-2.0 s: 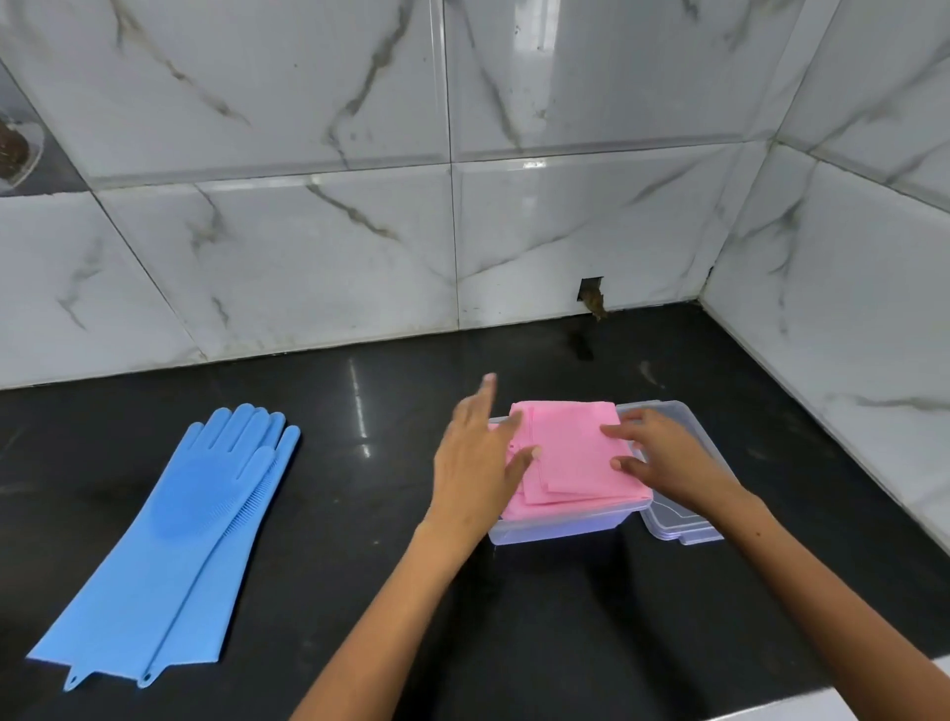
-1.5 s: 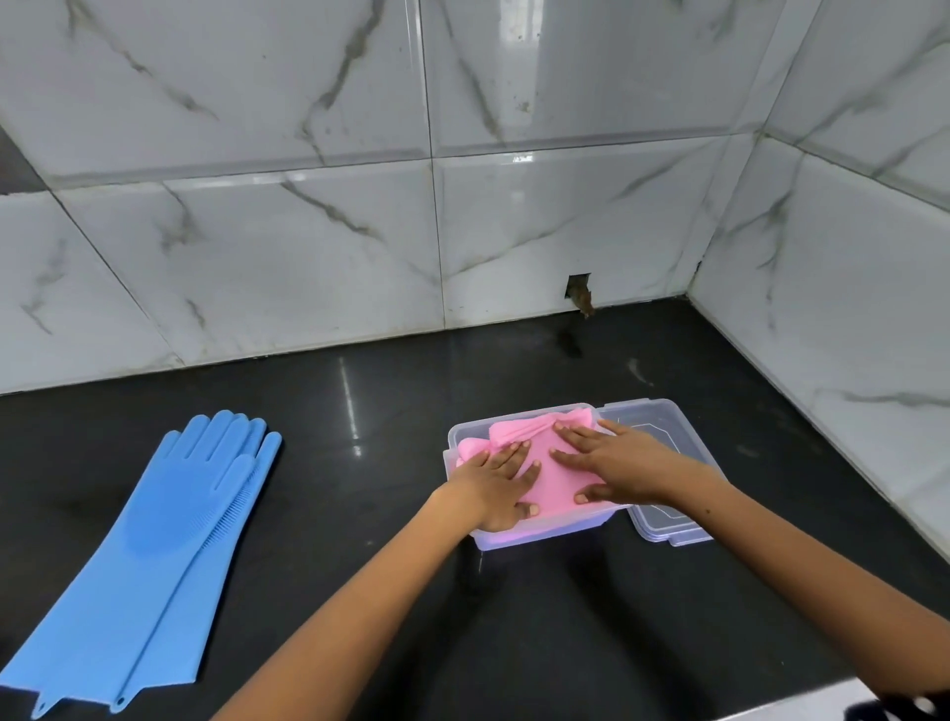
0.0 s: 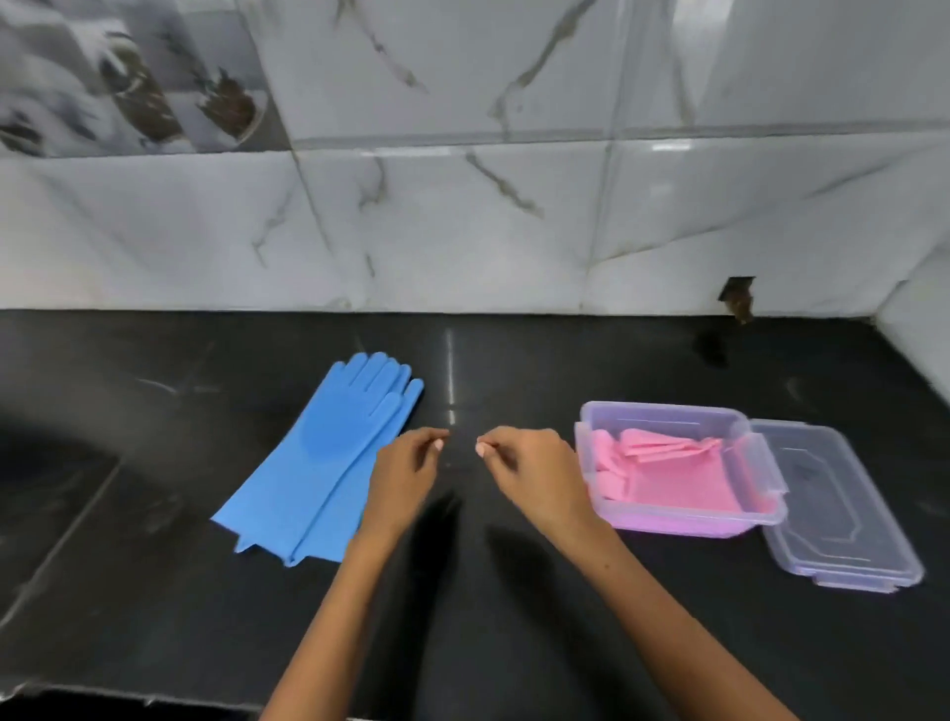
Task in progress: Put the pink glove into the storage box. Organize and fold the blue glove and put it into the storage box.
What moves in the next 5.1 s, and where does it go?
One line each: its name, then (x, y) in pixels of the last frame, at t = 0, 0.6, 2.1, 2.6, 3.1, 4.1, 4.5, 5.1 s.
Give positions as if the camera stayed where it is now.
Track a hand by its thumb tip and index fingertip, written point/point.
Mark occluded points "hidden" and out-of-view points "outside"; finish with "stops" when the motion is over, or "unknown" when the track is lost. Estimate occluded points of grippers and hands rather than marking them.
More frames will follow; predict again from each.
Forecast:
blue rubber glove: (312, 453) (164, 470) (197, 463) (236, 484) (128, 415) (312, 510) (280, 530) (275, 524)
blue rubber glove: (356, 483) (356, 483) (244, 480) (235, 491) (182, 481) (364, 513) (368, 523) (329, 519)
left hand: (437, 442)/(448, 432) (232, 469)/(248, 452) (306, 479)/(320, 455) (259, 469)/(268, 452) (257, 381)/(269, 351) (307, 499)/(316, 479) (253, 509)/(266, 484) (344, 491)/(347, 453)
right hand: (483, 444)/(478, 443) (294, 473)/(305, 492) (395, 494)/(416, 462) (341, 521)/(349, 473) (302, 501)/(312, 466) (451, 506)/(470, 482) (458, 515)/(462, 495) (398, 490)/(411, 452)

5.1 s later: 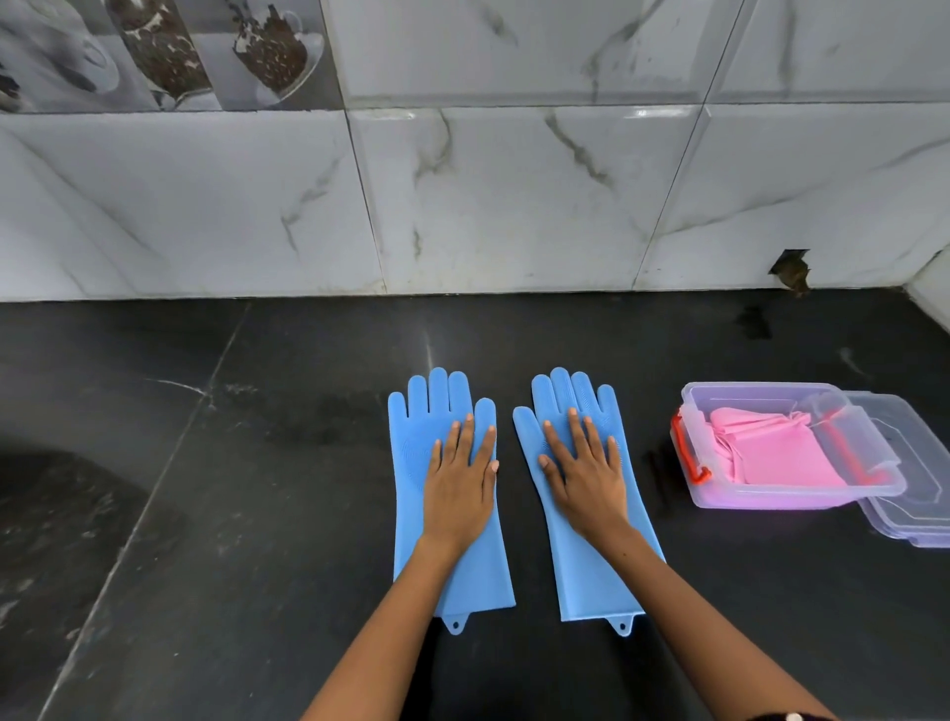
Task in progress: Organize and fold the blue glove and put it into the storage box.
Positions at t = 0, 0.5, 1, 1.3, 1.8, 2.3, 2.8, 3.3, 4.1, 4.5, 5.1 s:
blue rubber glove: (448, 498) (454, 497) (452, 493) (444, 494) (444, 494) (444, 494) (446, 507) (452, 497) (456, 486) stops
blue rubber glove: (588, 498) (582, 488) (584, 483) (575, 484) (593, 491) (491, 486) (447, 502) (453, 493) (456, 482) stops
left hand: (492, 461)/(487, 421) (499, 459)/(488, 420) (510, 435)/(503, 412) (610, 435)/(606, 438) (616, 438)/(615, 443) (447, 423)/(446, 417) (403, 456)/(401, 453) (415, 442)/(412, 430) (410, 442)/(403, 434) (403, 480)/(430, 464) (408, 510)/(422, 491)
right hand: (546, 458)/(551, 419) (541, 448)/(549, 409) (609, 477)/(615, 454) (634, 552)/(649, 541) (652, 570)/(656, 556) (468, 567)/(467, 532) (500, 463)/(505, 464) (501, 433)/(506, 439) (491, 469)/(497, 460) (532, 497)/(503, 475) (512, 487)/(502, 484)

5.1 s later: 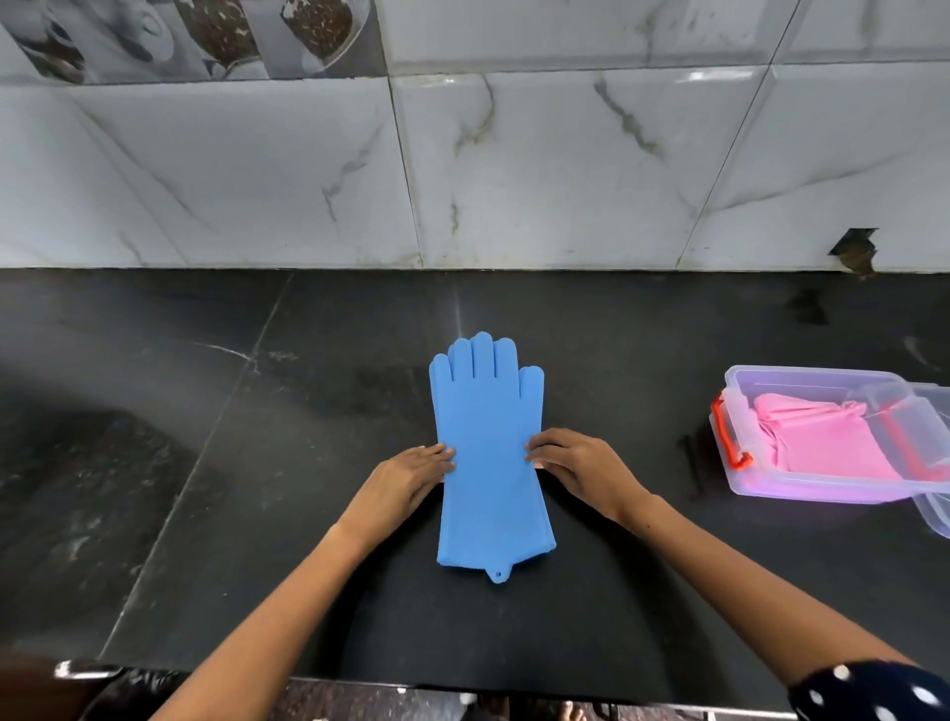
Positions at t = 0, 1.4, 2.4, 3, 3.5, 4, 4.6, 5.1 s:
blue rubber glove: (491, 458) (510, 429) (560, 448) (580, 447) (585, 446) (580, 446) (576, 425) (742, 402)
blue rubber glove: (491, 453) (510, 427) (559, 445) (579, 445) (583, 440) (577, 439) (575, 415) (735, 389)
left hand: (438, 480)/(452, 463) (472, 440)/(466, 466) (557, 419)/(569, 386) (542, 415)/(551, 385) (531, 442)/(533, 407) (534, 458)/(530, 415) (526, 425)/(522, 378) (705, 395)/(697, 340)
right hand: (541, 463)/(531, 459) (558, 444)/(559, 442) (582, 428)/(599, 413) (621, 449)/(635, 415) (632, 429)/(630, 399) (624, 438)/(624, 404) (635, 411)/(637, 371) (843, 393)/(844, 348)

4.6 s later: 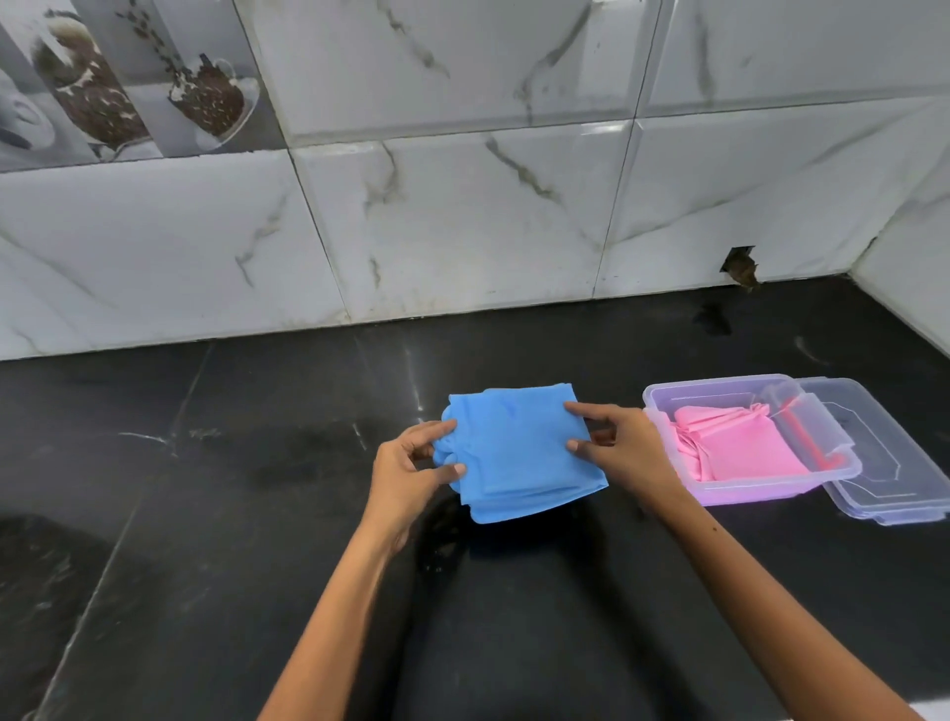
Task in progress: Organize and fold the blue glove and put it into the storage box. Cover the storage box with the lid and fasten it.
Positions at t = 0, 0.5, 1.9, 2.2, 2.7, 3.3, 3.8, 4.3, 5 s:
blue rubber glove: (521, 459) (720, 420) (802, 429) (772, 431) (758, 438) (812, 436) stops
blue rubber glove: (521, 449) (693, 407) (760, 433) (739, 436) (729, 442) (740, 431) stops
clear plastic lid: (868, 449) (868, 449) (868, 449) (868, 449) (868, 449) (813, 441) (833, 459) (879, 419) (737, 428)
left hand: (464, 471)/(456, 423) (628, 423)/(615, 370) (755, 456)/(734, 406) (738, 465)/(718, 415) (714, 476)/(706, 427) (804, 453)/(830, 431) (817, 452)/(903, 429) (878, 411)/outside (795, 490)/(754, 378)
right hand: (569, 442)/(568, 403) (749, 406)/(744, 365) (786, 445)/(749, 402) (764, 454)/(737, 415) (764, 467)/(732, 437) (844, 467)/(858, 442) (838, 503)/(899, 480) (947, 450)/outside (840, 480)/(793, 400)

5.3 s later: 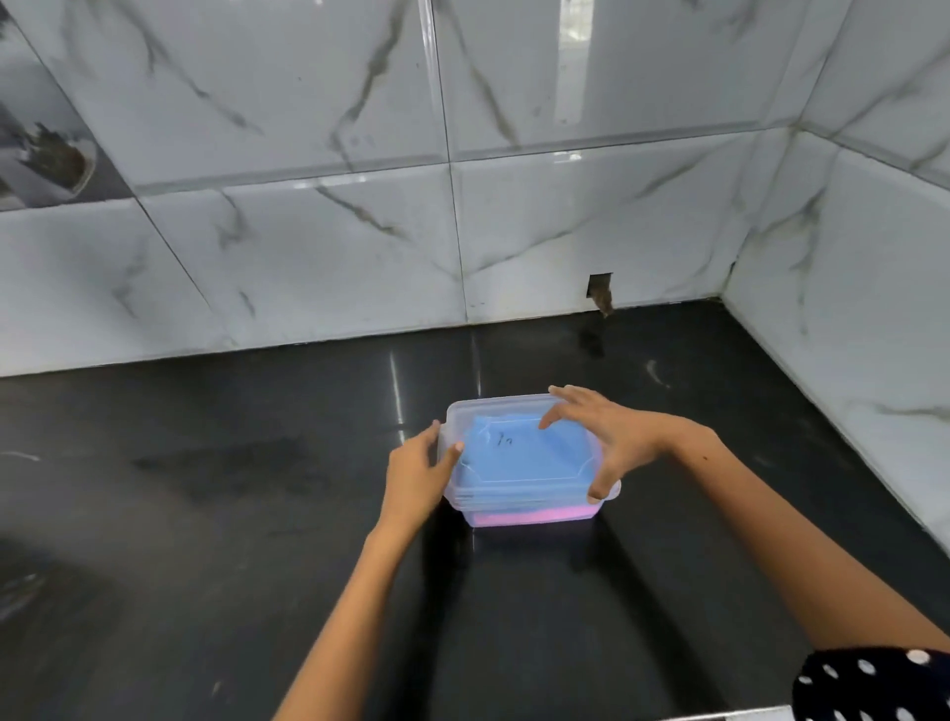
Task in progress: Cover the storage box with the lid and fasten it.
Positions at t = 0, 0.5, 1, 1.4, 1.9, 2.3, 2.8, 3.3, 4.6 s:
left hand: (463, 439)/(451, 424) (450, 470)/(433, 453) (454, 481)/(440, 467) (503, 467)/(495, 423) (527, 466)/(513, 422) (568, 463)/(564, 418) (579, 456)/(573, 409) (567, 448)/(567, 405) (441, 450)/(431, 428)
right hand: (589, 493)/(541, 426) (562, 506)/(547, 445) (580, 503)/(570, 474) (539, 473)/(533, 436) (584, 452)/(580, 434) (591, 447)/(598, 452) (601, 455)/(603, 431) (609, 447)/(601, 432) (507, 467)/(495, 436)

